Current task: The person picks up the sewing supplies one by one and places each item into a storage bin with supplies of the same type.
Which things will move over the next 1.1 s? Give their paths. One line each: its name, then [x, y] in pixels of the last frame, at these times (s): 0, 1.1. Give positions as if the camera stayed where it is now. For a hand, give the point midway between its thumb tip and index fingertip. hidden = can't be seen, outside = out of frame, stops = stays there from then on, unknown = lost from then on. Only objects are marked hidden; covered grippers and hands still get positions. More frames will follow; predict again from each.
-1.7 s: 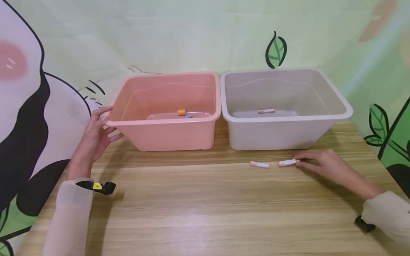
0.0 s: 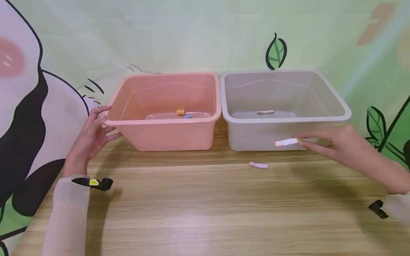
orange floss skein with white label: [288, 142] [293, 72]
right hand: [290, 142] [295, 78]

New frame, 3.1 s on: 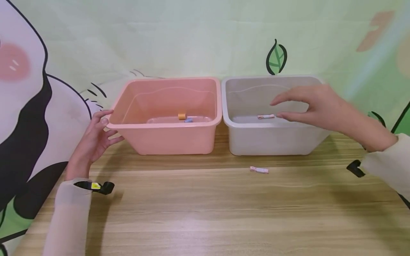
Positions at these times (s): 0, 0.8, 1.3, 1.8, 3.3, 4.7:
pink floss skein with white label: [259, 170] [259, 170] [259, 170] [259, 169] [279, 124] hidden
right hand: [269, 113] [257, 165] [257, 167] [257, 166] [280, 127] [284, 63]

